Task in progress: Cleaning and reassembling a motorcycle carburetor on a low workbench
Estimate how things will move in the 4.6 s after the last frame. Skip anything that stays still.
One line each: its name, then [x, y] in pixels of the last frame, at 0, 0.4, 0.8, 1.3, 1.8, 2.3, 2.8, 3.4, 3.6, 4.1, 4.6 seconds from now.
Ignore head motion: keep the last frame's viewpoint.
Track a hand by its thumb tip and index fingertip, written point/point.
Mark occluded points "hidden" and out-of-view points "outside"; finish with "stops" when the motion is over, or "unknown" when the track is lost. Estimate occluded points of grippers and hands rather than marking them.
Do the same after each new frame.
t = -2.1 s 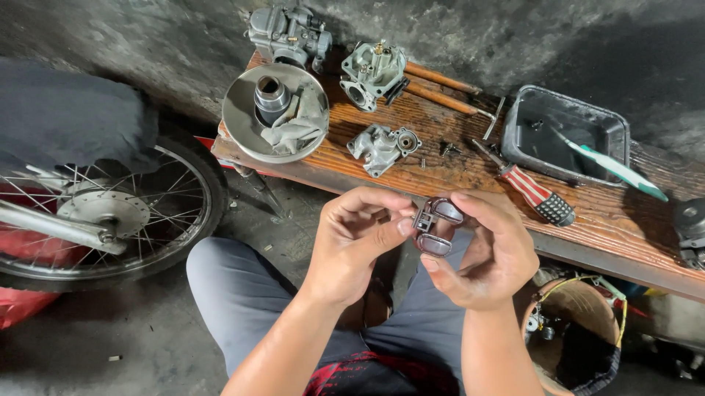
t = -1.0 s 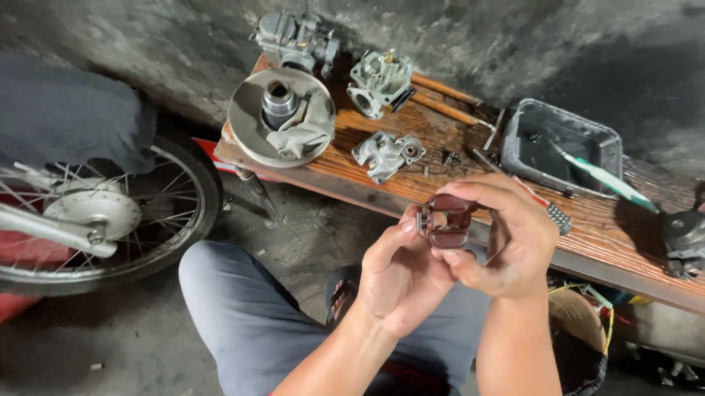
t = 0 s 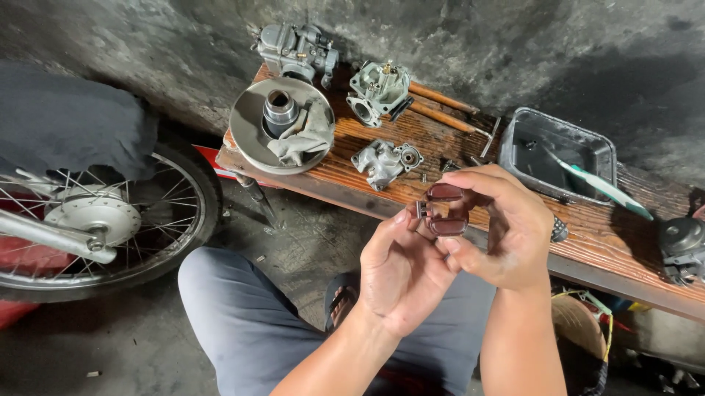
dark red twin carburetor float: [444, 209] [458, 197] [493, 191] [486, 196] [477, 197] [470, 200] [465, 189] [454, 132] [437, 121] [415, 122] [411, 127]
silver carburetor float bowl cover: [386, 163] [386, 163] [392, 159] [417, 150] [443, 134] stops
open carburetor body with hose: [379, 91] [379, 91] [379, 91] [379, 91] [379, 91] [387, 90] [397, 103] [394, 127] [390, 127] [398, 138] [400, 135]
left hand: [411, 212]/[428, 212] [412, 213]/[411, 216] [395, 182]/[385, 135] [413, 169]/[412, 138] [452, 130]/[459, 94] [375, 130]/[413, 62] [412, 134]/[391, 90] [413, 168]/[394, 93] [414, 164]/[382, 99] [410, 173]/[374, 117] [401, 167]/[377, 111]
right hand: [448, 232]/[451, 179] [459, 221]/[467, 168] [493, 211]/[505, 166] [485, 212]/[500, 176] [475, 211]/[490, 176] [471, 217]/[482, 180] [463, 207]/[478, 171] [451, 150]/[471, 116] [434, 137]/[455, 101] [411, 140]/[428, 102] [409, 147]/[421, 107]

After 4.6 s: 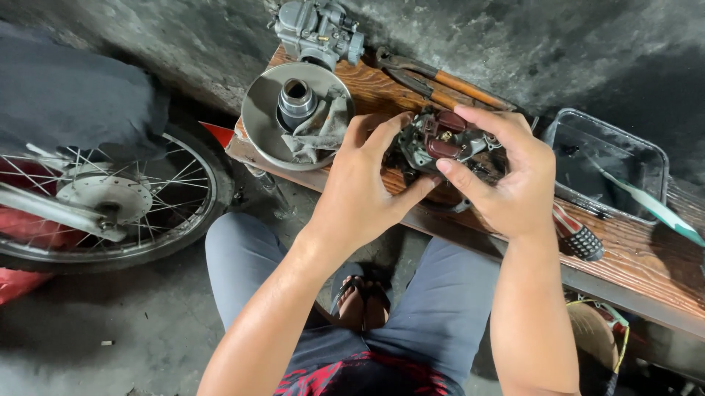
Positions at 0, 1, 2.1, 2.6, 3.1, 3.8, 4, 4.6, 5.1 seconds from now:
dark red twin carburetor float: [445, 134] [441, 139] [436, 140] [433, 147] stops
left hand: [431, 181]/[409, 115] [434, 180]/[405, 118] [431, 176]/[425, 129] [376, 148]/[363, 120] [317, 170]/[316, 164] [306, 143]/[308, 141] [297, 167]/[303, 135] [301, 149]/[297, 122] [309, 174]/[304, 167]
right hand: [442, 158]/[460, 113] [439, 162]/[445, 116] [437, 167]/[443, 116] [456, 158]/[473, 103] [354, 231]/[351, 208] [325, 203]/[315, 175] [326, 199]/[319, 162] [320, 198]/[329, 144] [330, 188]/[328, 153]

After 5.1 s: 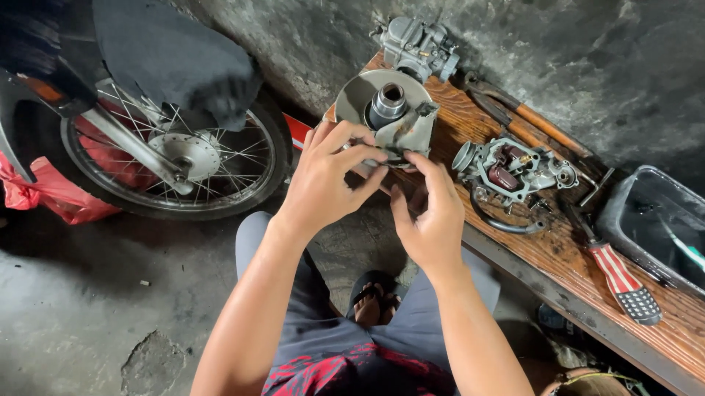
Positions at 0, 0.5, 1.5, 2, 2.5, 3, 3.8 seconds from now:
grey cleaning rag: [405, 136] [407, 137] [417, 140] [415, 138] [417, 130] [425, 140] [425, 140]
left hand: [384, 169]/[383, 161] [392, 175]/[392, 148] [410, 162]/[390, 174] [402, 153]/[401, 135] [396, 150]/[390, 144] [409, 142]/[412, 140] [489, 171]/[484, 170]
right hand: [400, 185]/[408, 153] [404, 182]/[425, 138] [404, 184]/[410, 172] [402, 187]/[422, 147] [392, 195]/[431, 145] [405, 213]/[405, 192] [517, 185]/[532, 151]

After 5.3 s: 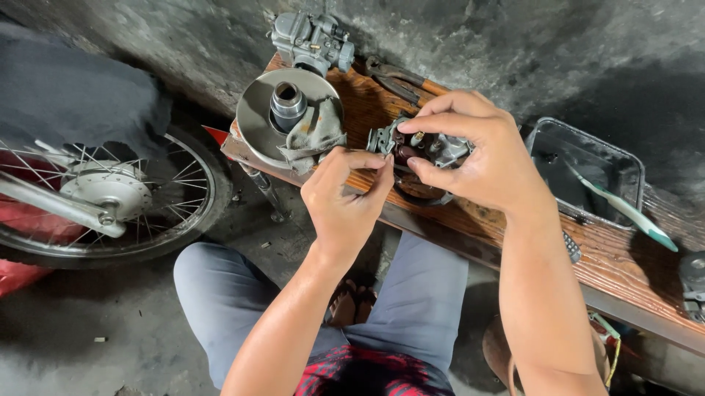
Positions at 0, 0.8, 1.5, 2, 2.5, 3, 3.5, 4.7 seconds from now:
dark red twin carburetor float: [410, 146] [411, 147] [415, 148] [416, 146] [415, 144] [415, 144] [415, 144] [423, 142]
open carburetor body with hose: [401, 145] [401, 145] [401, 145] [403, 145] [400, 149] [413, 151] [416, 150] [421, 148]
thin metal float pin: [389, 157] [390, 155] [397, 154] [407, 159] [415, 163] [424, 167] [427, 164] [433, 164]
left hand: [387, 154]/[382, 163] [389, 155]/[382, 169] [396, 154]/[392, 168] [412, 165]/[391, 122] [414, 175]/[398, 122] [435, 174]/[404, 151] [423, 170]/[422, 113] [433, 173]/[426, 159]
right hand: [409, 161]/[402, 133] [417, 159]/[395, 138] [419, 160]/[398, 136] [421, 157]/[398, 136] [424, 166]/[411, 120] [435, 179]/[441, 168] [441, 168]/[441, 162] [449, 165]/[442, 168]

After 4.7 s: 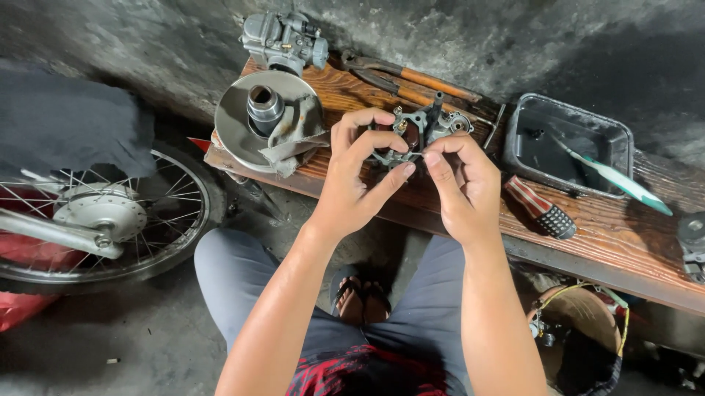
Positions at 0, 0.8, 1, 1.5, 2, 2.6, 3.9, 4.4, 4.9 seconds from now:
left hand: [414, 163]/[406, 149] [403, 155]/[400, 147] [399, 156]/[403, 152] [398, 154]/[402, 149] [402, 152]/[402, 147] [405, 153]/[406, 144] [405, 154]/[406, 144] [410, 169]/[379, 119] [409, 172]/[377, 151]
right hand: [431, 153]/[425, 157] [427, 151]/[424, 153] [428, 151]/[423, 154] [424, 151]/[420, 151] [428, 145]/[431, 144] [425, 147]/[425, 154] [411, 150]/[417, 145] [426, 153]/[428, 146] [414, 160]/[426, 145]

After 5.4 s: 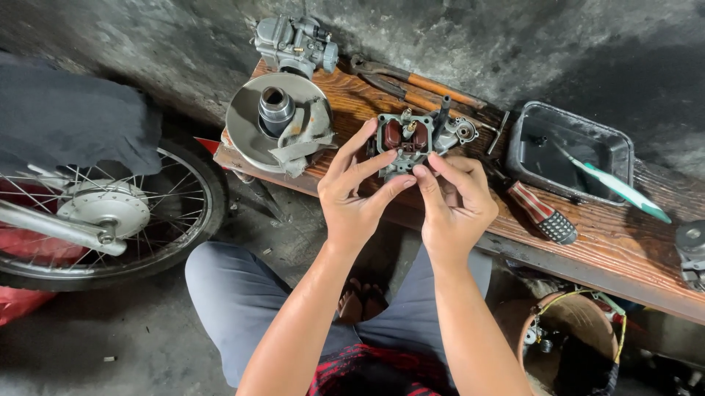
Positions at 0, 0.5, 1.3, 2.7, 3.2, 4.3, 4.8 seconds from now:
silver carburetor float bowl cover: [455, 133] [455, 133] [455, 133] [455, 133] [455, 133] [411, 97] [218, 149]
left hand: [416, 179]/[395, 153] [415, 179]/[395, 151] [415, 178]/[392, 149] [375, 179]/[370, 168] [313, 136]/[328, 142] [343, 166]/[306, 109] [256, 180]/[183, 130]
right hand: [419, 169]/[435, 153] [416, 167]/[428, 154] [418, 167]/[427, 154] [439, 198]/[439, 189] [477, 171]/[478, 159] [406, 135]/[436, 57] [304, 162]/[287, 129]

